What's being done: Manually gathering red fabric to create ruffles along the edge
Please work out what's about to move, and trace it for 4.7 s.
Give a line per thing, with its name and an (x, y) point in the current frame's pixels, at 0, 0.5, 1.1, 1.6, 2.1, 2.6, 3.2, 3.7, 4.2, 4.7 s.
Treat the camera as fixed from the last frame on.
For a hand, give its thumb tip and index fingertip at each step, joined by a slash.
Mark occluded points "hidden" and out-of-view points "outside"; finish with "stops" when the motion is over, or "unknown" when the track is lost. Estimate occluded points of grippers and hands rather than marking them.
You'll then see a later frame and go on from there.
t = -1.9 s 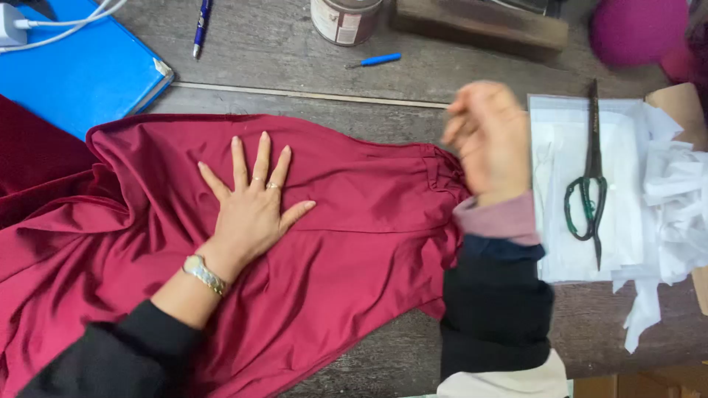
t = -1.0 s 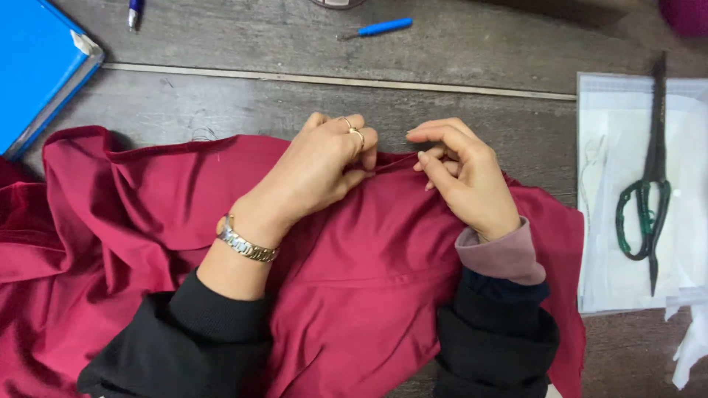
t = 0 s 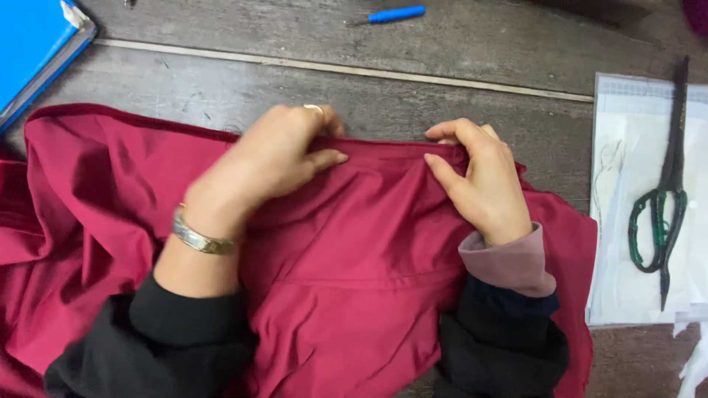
red fabric garment: (293, 249) (271, 241) (315, 245) (316, 246) (312, 247) stops
left hand: (341, 155)/(336, 139) (200, 131)/(198, 133) (396, 153)/(395, 122) (397, 148)/(398, 148) (395, 144)/(394, 149) (390, 139)/(393, 146) (398, 151)/(392, 145) (405, 156)/(407, 161) (400, 153)/(391, 155) (396, 152)/(392, 158)
right hand: (430, 159)/(428, 139) (436, 152)/(429, 142) (436, 151)/(429, 142) (462, 122)/(449, 112) (422, 151)/(425, 137) (431, 168)/(429, 162) (433, 151)/(436, 157) (429, 146)/(430, 153) (429, 148)/(432, 160) (418, 154)/(422, 154)

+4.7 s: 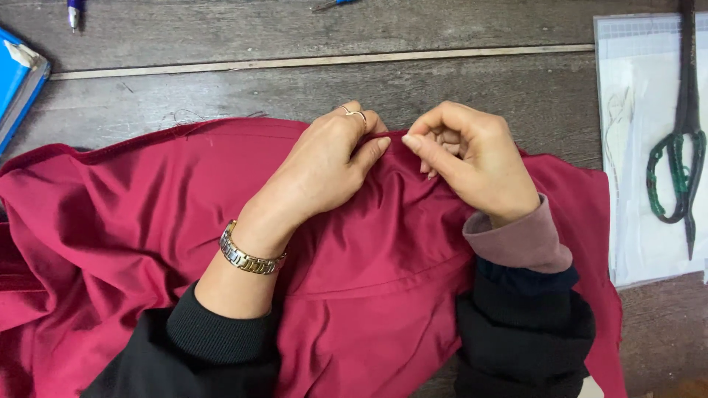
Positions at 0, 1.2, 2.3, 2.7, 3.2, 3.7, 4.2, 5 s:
left hand: (384, 142)/(380, 149) (399, 154)/(400, 158) (381, 138)/(373, 155) (379, 135)/(370, 153) (395, 162)/(385, 164) (389, 159)/(381, 162) (375, 151)/(377, 153) (386, 154)/(386, 156)
right hand: (407, 141)/(412, 140) (409, 138)/(414, 141) (401, 158)/(399, 152) (416, 148)/(419, 154) (416, 134)/(418, 141) (410, 141)/(415, 151) (418, 134)/(420, 143) (414, 134)/(417, 145)

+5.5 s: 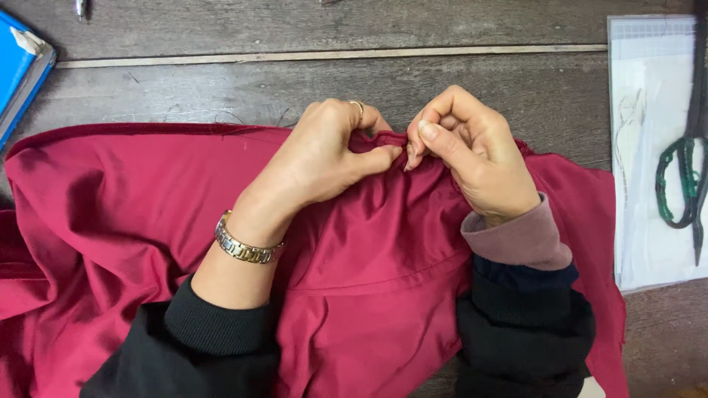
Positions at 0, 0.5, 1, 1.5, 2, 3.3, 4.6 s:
left hand: (395, 151)/(387, 158) (382, 153)/(363, 150) (349, 146)/(332, 145) (377, 153)/(364, 160) (390, 151)/(387, 154) (382, 124)/(368, 147) (377, 150)/(370, 152)
right hand: (420, 127)/(424, 135) (424, 126)/(425, 136) (423, 128)/(426, 136) (423, 128)/(426, 140) (422, 129)/(425, 140) (399, 140)/(407, 150) (401, 139)/(406, 148)

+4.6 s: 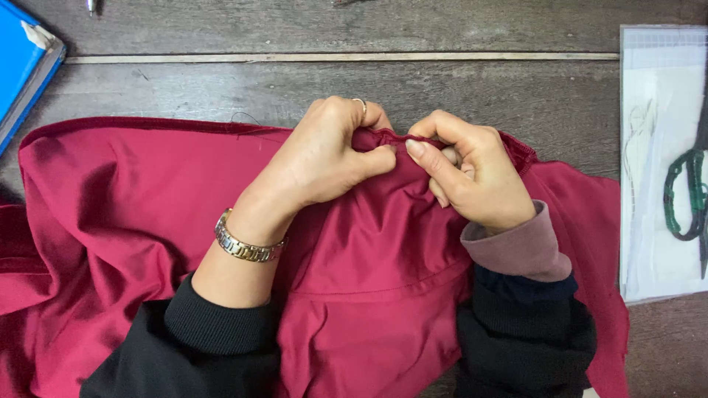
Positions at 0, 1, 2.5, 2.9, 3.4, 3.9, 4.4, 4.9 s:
left hand: (386, 155)/(379, 156) (386, 155)/(380, 159) (388, 147)/(388, 136) (376, 143)/(375, 143) (340, 121)/(356, 109) (411, 151)/(379, 156) (367, 150)/(364, 155) (318, 133)/(316, 144)
right hand: (411, 144)/(415, 154) (408, 146)/(418, 158) (417, 140)/(421, 152) (417, 139)/(421, 152) (421, 139)/(425, 151) (418, 142)/(421, 154) (420, 140)/(426, 152) (424, 138)/(428, 151)

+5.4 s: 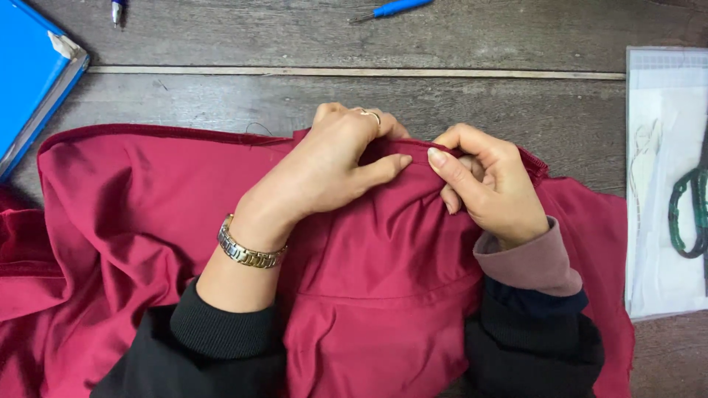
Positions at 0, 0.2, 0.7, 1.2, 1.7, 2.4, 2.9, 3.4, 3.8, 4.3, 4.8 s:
red fabric garment: (310, 259) (309, 260) (304, 256) (305, 258) (321, 261) (320, 261) (319, 262) (320, 260) (320, 260) (323, 262) (324, 266)
left hand: (406, 161)/(402, 150) (396, 157)/(386, 162) (337, 142)/(362, 120) (381, 148)/(378, 149) (426, 162)/(409, 164) (418, 151)/(414, 161) (418, 148)/(414, 159) (422, 151)/(434, 150) (418, 148)/(422, 153) (420, 152)/(423, 157) (428, 163)/(418, 172)
right hand: (431, 154)/(433, 164) (431, 156)/(435, 166) (432, 153)/(438, 165) (431, 153)/(435, 165) (431, 150)/(436, 163) (482, 131)/(472, 140) (469, 145)/(473, 141) (437, 163)/(441, 147) (454, 157)/(454, 160) (454, 150)/(462, 158) (446, 146)/(451, 159)

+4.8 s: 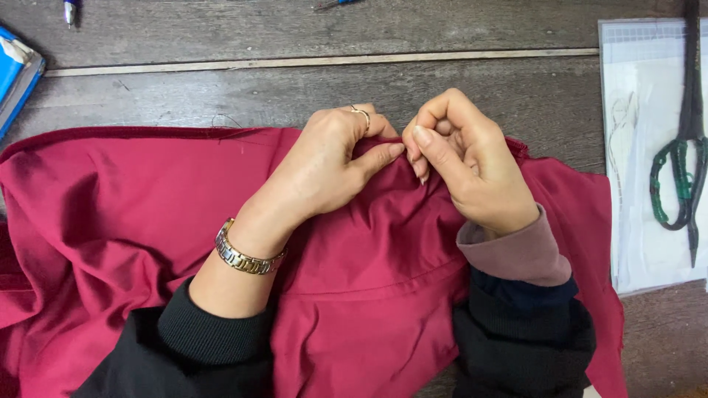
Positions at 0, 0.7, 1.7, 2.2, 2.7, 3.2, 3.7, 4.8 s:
left hand: (401, 147)/(392, 157) (396, 151)/(387, 142) (380, 151)/(373, 154) (341, 146)/(336, 151) (376, 148)/(379, 118) (387, 150)/(386, 143) (361, 148)/(365, 148) (382, 152)/(377, 148)
right hand: (415, 127)/(422, 141) (427, 119)/(434, 129) (415, 123)/(422, 136) stops

